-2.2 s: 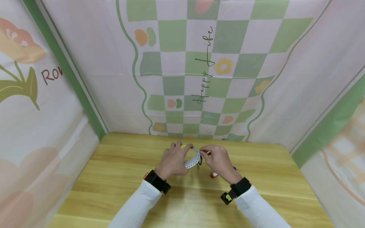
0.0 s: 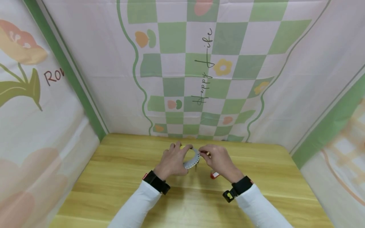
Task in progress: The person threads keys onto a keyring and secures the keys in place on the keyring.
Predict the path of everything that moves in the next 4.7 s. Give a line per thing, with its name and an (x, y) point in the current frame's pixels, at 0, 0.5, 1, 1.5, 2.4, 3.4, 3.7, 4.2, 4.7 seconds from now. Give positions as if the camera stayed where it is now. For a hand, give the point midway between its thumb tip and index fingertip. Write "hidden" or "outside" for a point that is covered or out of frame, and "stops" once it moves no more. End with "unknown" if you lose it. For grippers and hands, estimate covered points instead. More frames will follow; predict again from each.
right hand: (206, 153) (206, 154) (206, 154) (207, 154) (207, 154) (218, 168) (219, 171) (220, 176) (218, 175)

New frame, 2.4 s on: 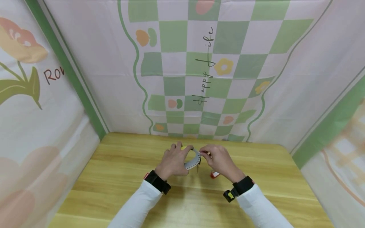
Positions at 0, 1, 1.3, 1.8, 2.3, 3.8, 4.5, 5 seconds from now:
key with red tag: (214, 174) (214, 174) (214, 174) (213, 174) hidden (213, 161) (209, 158) (207, 160)
right hand: (207, 154) (219, 168) (219, 171) (220, 176) (219, 175) (222, 156) (218, 152) (216, 153)

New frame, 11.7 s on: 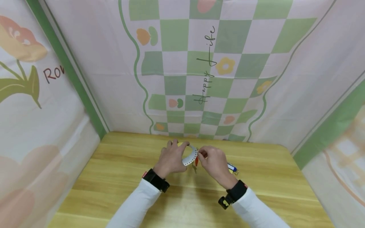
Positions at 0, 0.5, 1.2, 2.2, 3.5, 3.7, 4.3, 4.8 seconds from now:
perforated metal keyring plate with yellow handle: (191, 158) (191, 157) (190, 157) (191, 153) (191, 147) stops
key with red tag: (197, 161) (197, 161) (197, 160) (196, 157) (197, 150) stops
left hand: (194, 155) (195, 155) (194, 154) (194, 150) (194, 144) stops
right hand: (205, 154) (206, 153) (206, 153) (206, 149) (206, 142) (206, 142) (206, 142) (207, 146)

